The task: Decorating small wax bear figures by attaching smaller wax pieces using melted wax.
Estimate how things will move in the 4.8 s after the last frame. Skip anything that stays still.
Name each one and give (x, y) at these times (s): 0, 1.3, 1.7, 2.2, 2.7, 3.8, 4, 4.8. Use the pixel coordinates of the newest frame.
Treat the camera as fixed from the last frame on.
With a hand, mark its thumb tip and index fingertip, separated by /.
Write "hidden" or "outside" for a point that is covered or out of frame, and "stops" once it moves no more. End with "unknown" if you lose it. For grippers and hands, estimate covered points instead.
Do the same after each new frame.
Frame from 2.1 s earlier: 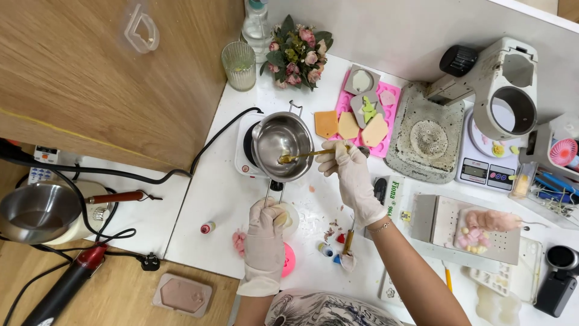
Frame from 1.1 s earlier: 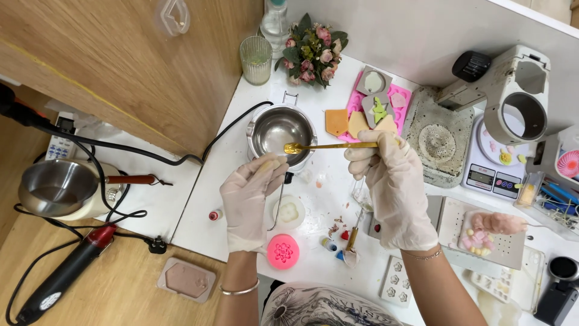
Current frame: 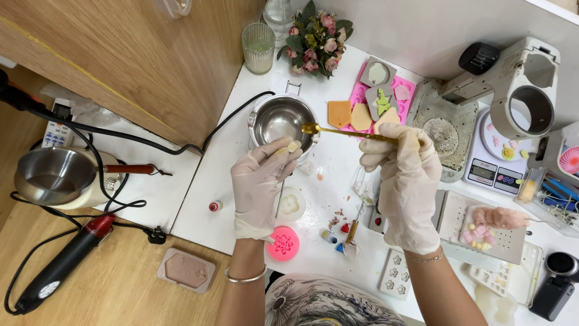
long gold spoon: (351, 134) (294, 138) stops
small pale yellow wax piece: (293, 147) (403, 206) (479, 260) (502, 264) (495, 246) (493, 233) (486, 232) (490, 234)
left hand: (284, 152)/(287, 141) (396, 208)/(398, 197) (473, 258)/(474, 250) (505, 269)/(504, 258) (497, 254)/(496, 242) (494, 232)/(475, 229) (493, 229)/(473, 225) (489, 229)/(470, 225)
right hand: (407, 133)/(385, 134) (406, 227)/(408, 203) (475, 267)/(476, 252) (500, 272)/(501, 255) (498, 251)/(489, 241) (512, 243)/(504, 241) (502, 240)/(496, 239) (501, 241)/(492, 231)

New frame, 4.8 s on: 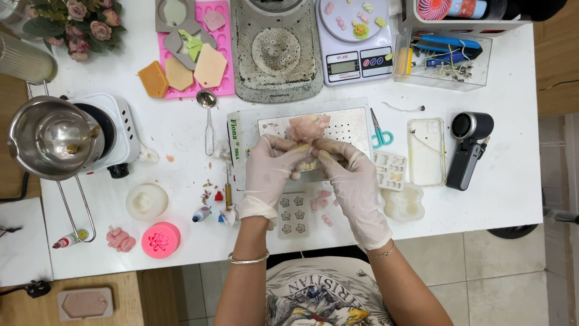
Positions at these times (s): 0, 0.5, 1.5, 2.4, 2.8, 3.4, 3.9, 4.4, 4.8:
steel melting pot with wire handle: (53, 138) (53, 138) (53, 138) (71, 137) (84, 145) (166, 150) (190, 131) (165, 132) (161, 137)
long gold spoon: (84, 139) (84, 139) (84, 139) (86, 136) (136, 149) (235, 198) (282, 203) (292, 191) (290, 190)
left hand: (305, 146)/(291, 149) (299, 146)/(288, 149) (165, 237)/(140, 229) (97, 204)/(105, 210) (112, 240)/(112, 229) (169, 243)/(173, 233) (198, 222)/(203, 219) (179, 220)/(182, 222) (173, 227)/(178, 225)
right hand: (319, 154)/(317, 145) (311, 159)/(311, 147) (268, 226)/(273, 194) (65, 129)/(64, 132) (125, 149)/(123, 150) (236, 219)/(228, 209) (275, 237)/(273, 219) (279, 217)/(285, 203) (278, 218)/(284, 205)

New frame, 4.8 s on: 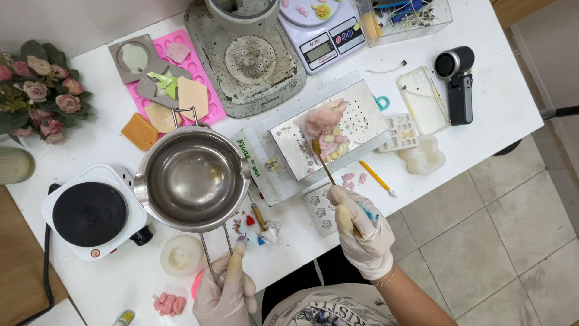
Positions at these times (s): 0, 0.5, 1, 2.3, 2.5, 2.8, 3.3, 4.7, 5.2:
steel melting pot with wire handle: (194, 179) (188, 183) (187, 182) (87, 225) (83, 223) (87, 213) (97, 215) stops
long gold spoon: (330, 178) (355, 182) (354, 179) (316, 204) (256, 218) (135, 219) (122, 218) stops
left hand: (239, 257)/(240, 254) (233, 259)/(237, 256) (234, 256)/(237, 255) (139, 272)/(167, 259) (135, 269)/(161, 256) (138, 258)/(162, 248) (129, 315)/(111, 320) (342, 147)/(333, 135) (339, 153)/(325, 139)
right hand: (338, 204)/(339, 190) (373, 209)/(367, 199) (371, 197)/(362, 188) (355, 215)/(339, 209) (286, 227)/(270, 220) (146, 228)/(135, 221) (141, 237)/(140, 218) (351, 140)/(344, 126) (355, 145)/(354, 126)

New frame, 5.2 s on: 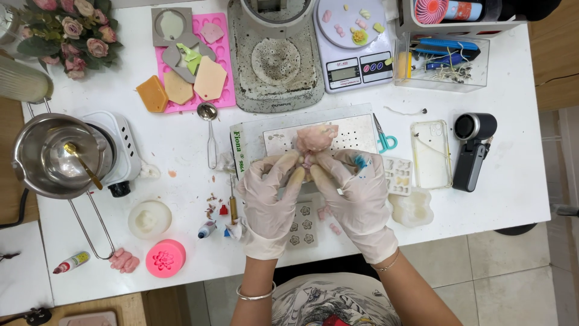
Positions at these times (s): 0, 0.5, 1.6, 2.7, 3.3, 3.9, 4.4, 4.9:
steel melting pot with wire handle: (59, 155) (59, 155) (59, 155) (62, 150) (45, 155) (105, 164) (150, 165) (164, 173)
long gold spoon: (84, 167) (84, 167) (84, 167) (84, 167) (84, 167) (134, 155) (189, 181) (253, 224)
left hand: (303, 176)/(294, 157) (301, 178)/(296, 158) (120, 235)/(64, 248) (114, 222)/(87, 214) (92, 204)/(109, 210) (147, 237)/(159, 242) (182, 258)/(179, 242) (184, 257)/(189, 253)
right hand: (319, 174)/(322, 154) (316, 181)/(309, 158) (357, 187)/(358, 175) (307, 165)/(317, 152) (271, 200)/(277, 180) (117, 178)/(122, 156) (185, 189)/(181, 186) (267, 260)/(265, 234)

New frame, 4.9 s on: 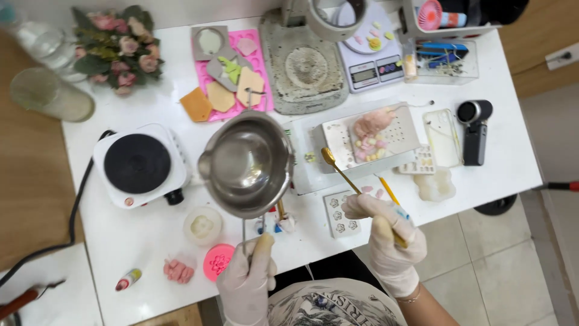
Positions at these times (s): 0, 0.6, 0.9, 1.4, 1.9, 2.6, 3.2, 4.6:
steel melting pot with wire handle: (248, 165) (202, 179) (199, 183) (191, 185) (186, 189) (219, 190) (176, 181) (120, 191)
long gold spoon: (356, 189) (365, 186) (365, 184) (370, 182) (371, 183) (263, 233) (149, 181) (149, 181)
left hand: (270, 244)/(271, 241) (228, 255)/(235, 263) (224, 258)/(232, 265) (217, 258)/(224, 267) (213, 263)/(223, 271) (236, 266)/(246, 275) (201, 250)/(218, 258) (156, 244)/(174, 249)
right hand: (381, 215)/(368, 197) (364, 204)/(373, 188) (370, 199)/(378, 183) (376, 193)/(383, 179) (381, 193)/(385, 182) (285, 256)/(286, 233) (262, 250)/(259, 216) (384, 162)/(381, 138)

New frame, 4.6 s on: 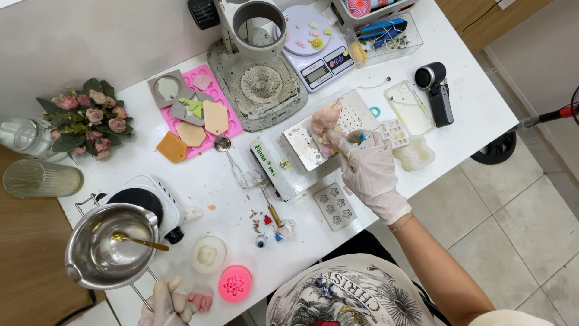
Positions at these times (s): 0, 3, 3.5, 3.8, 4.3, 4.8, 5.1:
steel melting pot with wire handle: (111, 246) (89, 249) stops
small yellow-green wax piece: (327, 32) (327, 32) (325, 30) (322, 36) (373, 82) (369, 168) (352, 158)
right hand: (342, 154)/(331, 133) (328, 8)/(325, 9) (322, 25)/(317, 23) (325, 40)/(323, 34) (379, 81)/(377, 86) (379, 163)/(374, 165) (383, 149)/(367, 152)

